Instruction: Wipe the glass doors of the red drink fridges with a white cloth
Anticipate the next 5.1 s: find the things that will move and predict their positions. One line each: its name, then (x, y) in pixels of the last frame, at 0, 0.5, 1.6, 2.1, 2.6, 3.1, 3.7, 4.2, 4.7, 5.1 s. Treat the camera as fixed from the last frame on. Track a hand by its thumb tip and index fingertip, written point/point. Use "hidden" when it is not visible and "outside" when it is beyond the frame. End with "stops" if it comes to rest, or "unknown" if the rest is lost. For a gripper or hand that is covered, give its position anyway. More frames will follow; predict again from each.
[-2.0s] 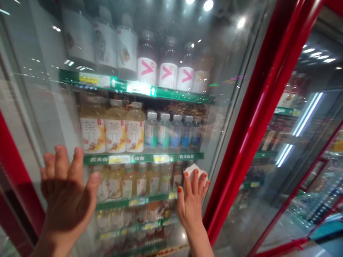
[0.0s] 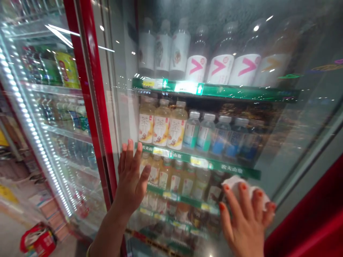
white cloth: (245, 193) (254, 187) (263, 163) (247, 159) (204, 149) (181, 145) (215, 152) (247, 166) (267, 175) (273, 194)
left hand: (148, 166)/(140, 145) (149, 169)/(141, 147) (145, 172)/(142, 153) (136, 170)/(137, 151) (133, 173)/(125, 150) (122, 178)/(113, 155) (129, 178)/(125, 155) (149, 169)/(139, 148) (177, 178)/(174, 156) (183, 180)/(187, 162)
right hand: (220, 198)/(223, 185) (221, 196)/(231, 179) (225, 180)/(238, 159) (211, 174)/(219, 155) (178, 167)/(179, 148) (160, 164)/(156, 144) (190, 167)/(200, 148) (207, 176)/(223, 160) (225, 189)/(241, 173) (231, 199)/(250, 186)

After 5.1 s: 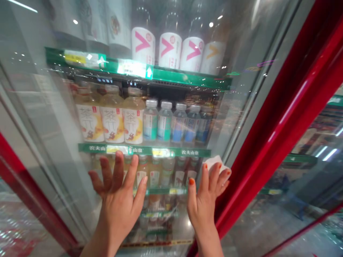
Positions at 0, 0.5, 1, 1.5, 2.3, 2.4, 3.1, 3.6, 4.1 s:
white cloth: (215, 168) (211, 168) (182, 152) (159, 151) (85, 185) (115, 176) (98, 155) (103, 156) (98, 177)
left hand: (141, 177)/(136, 159) (122, 188)/(117, 167) (96, 192)/(88, 169) (61, 203)/(40, 173) (17, 221)/(13, 187) (17, 221)/(18, 186) (33, 225)/(26, 184) (123, 174)/(102, 155) (121, 181)/(106, 162)
right hand: (188, 181)/(199, 167) (187, 182)/(197, 167) (158, 174)/(158, 155) (137, 170)/(132, 152) (77, 195)/(63, 178) (102, 186)/(89, 168) (89, 176)/(71, 152) (140, 195)/(127, 178) (148, 184)/(135, 172)

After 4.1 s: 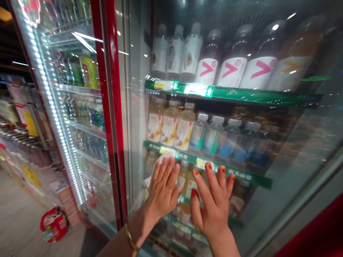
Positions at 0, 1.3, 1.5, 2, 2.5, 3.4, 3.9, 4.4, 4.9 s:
white cloth: (161, 168) (198, 155) (190, 187) (204, 192) (204, 183) (184, 186) (167, 182) (136, 173) (141, 180)
left hand: (173, 178)/(169, 159) (207, 174)/(211, 157) (208, 198)/(216, 186) (221, 203)/(245, 195) (220, 196)/(241, 187) (198, 194)/(205, 181) (180, 189)/(185, 175) (154, 176)/(150, 161) (154, 184)/(148, 169)
right hand: (197, 190)/(196, 174) (244, 208)/(265, 197) (248, 215)/(271, 205) (261, 225)/(288, 217) (260, 232)/(286, 217) (238, 198)/(259, 186) (225, 194)/(241, 180) (191, 178)/(193, 163) (198, 182)/(198, 169)

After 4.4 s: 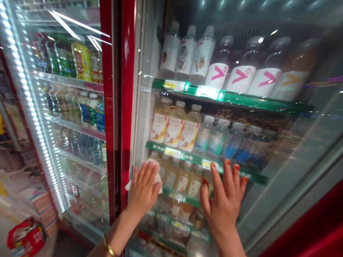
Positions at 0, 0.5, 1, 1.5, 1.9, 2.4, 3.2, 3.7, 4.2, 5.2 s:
white cloth: (146, 176) (151, 183) (154, 204) (176, 205) (206, 202) (207, 204) (261, 193) (230, 183) (200, 177) (175, 179)
left hand: (162, 177)/(161, 163) (162, 185)/(159, 171) (163, 199)/(156, 187) (180, 199)/(172, 190) (214, 208)/(221, 196) (219, 208)/(223, 190) (271, 211)/(286, 192) (235, 202)/(240, 183) (202, 186)/(198, 166) (183, 189)/(174, 170)
right hand: (203, 178)/(211, 164) (210, 183)/(215, 170) (217, 201)/(224, 189) (227, 216)/(230, 204) (238, 221)/(251, 211) (266, 236)/(272, 216) outside (253, 217)/(266, 202) (208, 191)/(223, 178) (210, 193)/(221, 178)

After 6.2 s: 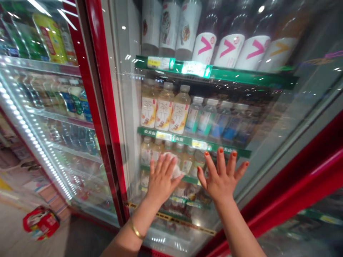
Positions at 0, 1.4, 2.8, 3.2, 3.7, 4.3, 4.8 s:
white cloth: (171, 165) (204, 173) (198, 159) (176, 141) (171, 140) (206, 160) (214, 176)
left hand: (180, 174)/(175, 159) (208, 179)/(219, 167) (199, 169)/(204, 154) (186, 152)/(176, 133) (178, 149)/(170, 132) (204, 180)/(207, 157) (213, 178)/(221, 160)
right hand: (198, 166)/(205, 154) (228, 174)/(246, 160) (215, 171)/(227, 158) (216, 173)/(223, 160) (214, 171)/(218, 157) (229, 180)/(242, 167) (239, 188)/(255, 171)

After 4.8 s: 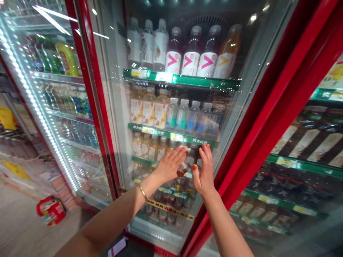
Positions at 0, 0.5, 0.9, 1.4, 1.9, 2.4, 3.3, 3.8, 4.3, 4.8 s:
white cloth: (181, 160) (177, 160) (186, 164) (201, 169) (152, 153) (139, 152) (157, 142) (161, 141) (168, 142) (177, 156)
left hand: (184, 163)/(184, 146) (184, 166)/(188, 150) (190, 172)/(203, 162) (188, 172)/(201, 163) (159, 156)/(152, 142) (152, 155)/(136, 141) (163, 151)/(149, 131) (166, 146)/(155, 125) (170, 150)/(165, 131) (182, 160)/(179, 140)
right hand: (194, 166)/(200, 150) (200, 165)/(208, 150) (198, 173)/(209, 157) (200, 184)/(209, 170) (171, 146)/(170, 133) (174, 148)/(172, 136) (173, 148)/(172, 136) (173, 148)/(172, 137) (176, 151)/(175, 136) (191, 161)/(199, 147)

